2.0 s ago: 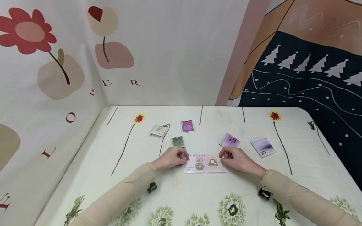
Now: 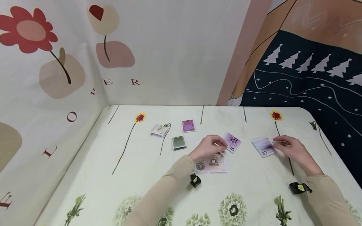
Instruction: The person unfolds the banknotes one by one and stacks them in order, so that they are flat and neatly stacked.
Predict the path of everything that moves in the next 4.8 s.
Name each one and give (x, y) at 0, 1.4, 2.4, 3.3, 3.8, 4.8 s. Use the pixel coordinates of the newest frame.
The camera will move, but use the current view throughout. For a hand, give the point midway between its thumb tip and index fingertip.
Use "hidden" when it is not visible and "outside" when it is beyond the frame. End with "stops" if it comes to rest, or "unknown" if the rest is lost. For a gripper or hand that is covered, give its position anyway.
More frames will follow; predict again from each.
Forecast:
blue 10 banknote: (264, 147) (263, 147) (265, 148) (257, 147) (243, 144) (222, 144)
left hand: (222, 149) (253, 150) (251, 146) (253, 142) (238, 141) (209, 135)
right hand: (269, 142) (263, 147) (262, 149) (253, 145) (240, 141) (230, 138)

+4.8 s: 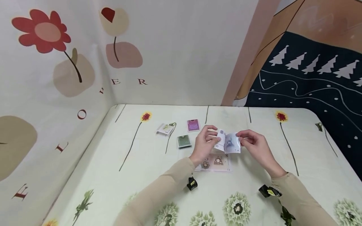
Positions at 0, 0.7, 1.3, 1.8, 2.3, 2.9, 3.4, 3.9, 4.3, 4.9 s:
blue 10 banknote: (227, 143) (221, 140) (215, 146) (213, 151) (212, 158) (212, 160) stops
left hand: (214, 135) (199, 137) (193, 143) (192, 148) (191, 156) (191, 158) (191, 158) (189, 158) (189, 158) (194, 152)
right hand: (235, 137) (233, 137) (227, 142) (225, 147) (222, 154) (221, 158) (221, 159) (221, 159) (221, 158) (226, 148)

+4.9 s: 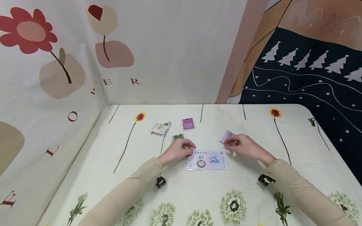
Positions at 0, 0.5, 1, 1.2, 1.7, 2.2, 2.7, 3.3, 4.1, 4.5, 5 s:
purple 5 banknote: (226, 136) (226, 136) (228, 140) (229, 140) (228, 137) (225, 138) (219, 137) (216, 136) (217, 134) (218, 132) (212, 134)
left hand: (189, 151) (201, 146) (213, 146) (217, 146) (219, 140) (216, 137) (211, 136) (210, 134) (211, 135) (212, 131) (201, 130)
right hand: (221, 147) (228, 141) (231, 137) (231, 138) (230, 138) (227, 140) (219, 141) (213, 139) (210, 140) (211, 139) (215, 134)

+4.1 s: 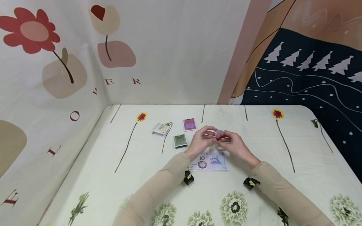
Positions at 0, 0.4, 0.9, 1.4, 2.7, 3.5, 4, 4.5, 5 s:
purple 5 banknote: (218, 135) (219, 133) (213, 135) (210, 136) (208, 139) (208, 149) (209, 158) stops
left hand: (212, 135) (213, 131) (202, 131) (194, 134) (188, 140) (187, 149) (187, 157) (187, 161) (188, 160)
right hand: (212, 141) (212, 140) (216, 135) (218, 136) (219, 137) (219, 147) (219, 156) (218, 159) (217, 159)

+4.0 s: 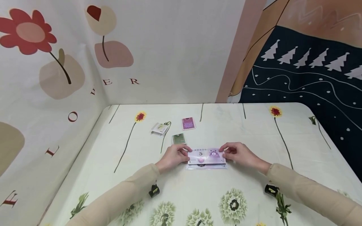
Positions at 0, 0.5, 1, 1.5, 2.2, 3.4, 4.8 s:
left hand: (186, 156) (185, 160) (186, 159) (186, 160) (187, 159) (143, 136) (146, 131)
right hand: (217, 154) (217, 157) (216, 157) (216, 157) (215, 158) (198, 135) (157, 129)

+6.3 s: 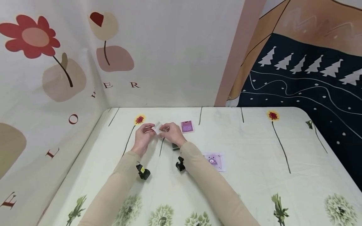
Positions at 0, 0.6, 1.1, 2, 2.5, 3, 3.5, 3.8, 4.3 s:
pale green 1 banknote: (158, 128) (163, 124) (170, 128) (186, 128) (194, 131) (199, 133) (201, 135) (201, 138) (204, 147)
left hand: (149, 129) (156, 126) (160, 126) (169, 126) (175, 130) (179, 133) (181, 134) (181, 137) (185, 145)
right hand: (154, 132) (158, 128) (170, 126) (193, 126) (204, 127) (209, 129) (212, 133) (212, 136) (215, 145)

